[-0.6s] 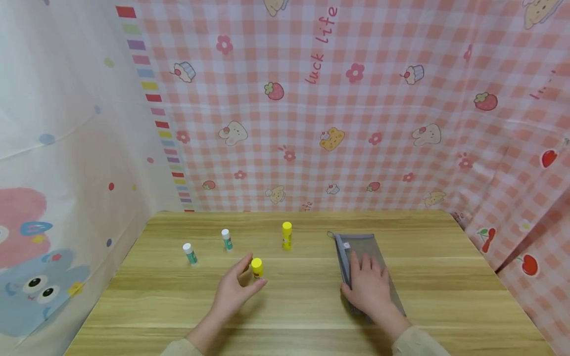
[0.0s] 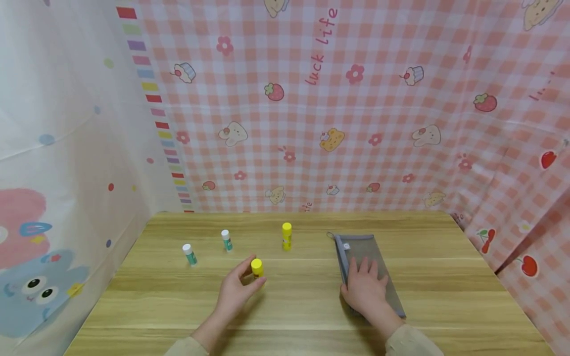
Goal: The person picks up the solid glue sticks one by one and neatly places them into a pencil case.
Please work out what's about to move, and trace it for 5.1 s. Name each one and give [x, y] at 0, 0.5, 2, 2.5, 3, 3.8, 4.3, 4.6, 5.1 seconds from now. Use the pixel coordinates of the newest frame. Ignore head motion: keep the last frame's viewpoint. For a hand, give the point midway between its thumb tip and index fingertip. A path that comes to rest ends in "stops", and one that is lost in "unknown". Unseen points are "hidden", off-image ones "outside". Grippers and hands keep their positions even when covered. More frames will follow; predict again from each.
yellow glue stick: [258, 272] [258, 272] [284, 275] [302, 277] [316, 276] [331, 273] [334, 271] stops
left hand: [260, 262] [259, 262] [284, 263] [300, 264] [313, 262] [327, 260] [331, 258] stops

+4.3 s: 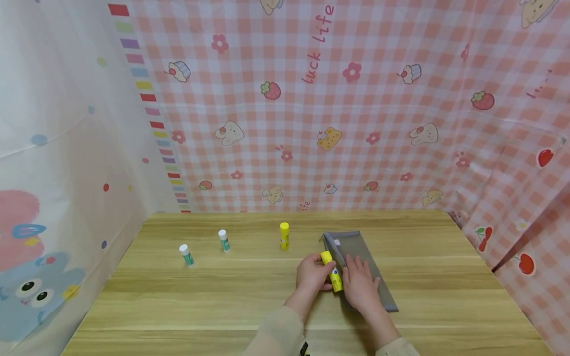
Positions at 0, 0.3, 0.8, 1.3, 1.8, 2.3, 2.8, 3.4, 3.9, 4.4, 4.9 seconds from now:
yellow glue stick: [331, 272] [333, 271] [333, 271] [348, 263] stops
left hand: [329, 257] [329, 257] [329, 257] [330, 257] [330, 259] [329, 256] [327, 252] [306, 244] [292, 237] [282, 230] [281, 226]

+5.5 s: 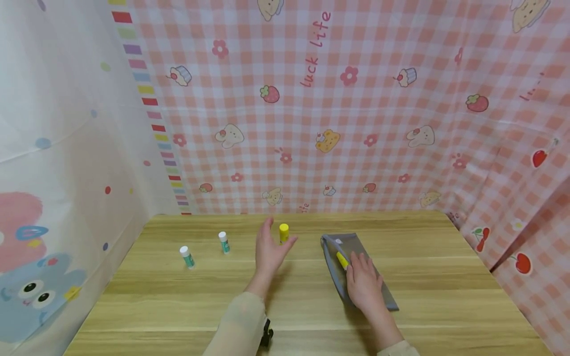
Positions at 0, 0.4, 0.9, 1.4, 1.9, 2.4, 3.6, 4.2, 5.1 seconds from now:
yellow glue stick: [284, 235] [284, 235] [284, 235] [284, 237] [284, 237] [286, 239] [309, 251] [320, 256] [330, 268]
left hand: [283, 224] [282, 225] [282, 227] [284, 228] [284, 229] [286, 232] [307, 241] [317, 246] [326, 254]

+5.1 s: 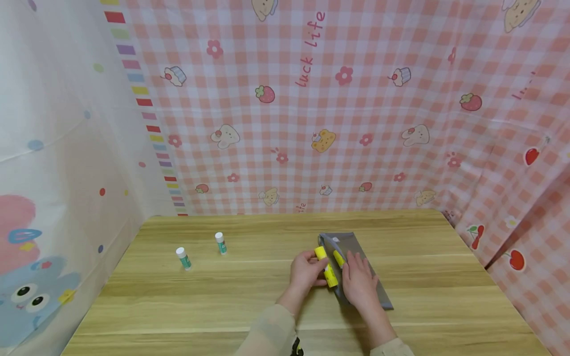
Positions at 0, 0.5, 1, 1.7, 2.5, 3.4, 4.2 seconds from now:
yellow glue stick: [327, 267] [330, 271] [331, 271] [337, 271] [342, 263] stops
left hand: [323, 254] [328, 258] [328, 260] [327, 259] [323, 254] [315, 255] [281, 246]

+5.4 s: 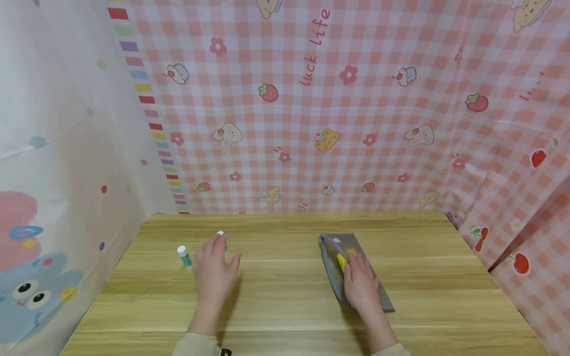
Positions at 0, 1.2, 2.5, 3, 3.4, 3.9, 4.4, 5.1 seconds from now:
green and white glue stick: [184, 256] [184, 256] [185, 256] [185, 258] [188, 259] [191, 258] [198, 254] [215, 253]
left hand: [234, 242] [190, 241] [187, 249] [188, 250] [190, 251] [192, 248] [199, 245] [216, 244]

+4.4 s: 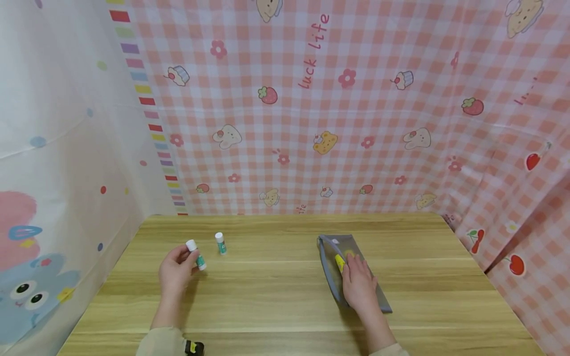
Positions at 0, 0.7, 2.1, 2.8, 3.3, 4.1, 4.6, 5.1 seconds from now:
green and white glue stick: [197, 255] [214, 254] [258, 255] [292, 261] [310, 267] [323, 268] [327, 271] [329, 273]
left hand: [198, 247] [215, 245] [259, 246] [290, 250] [307, 256] [320, 257] [324, 259] [326, 261]

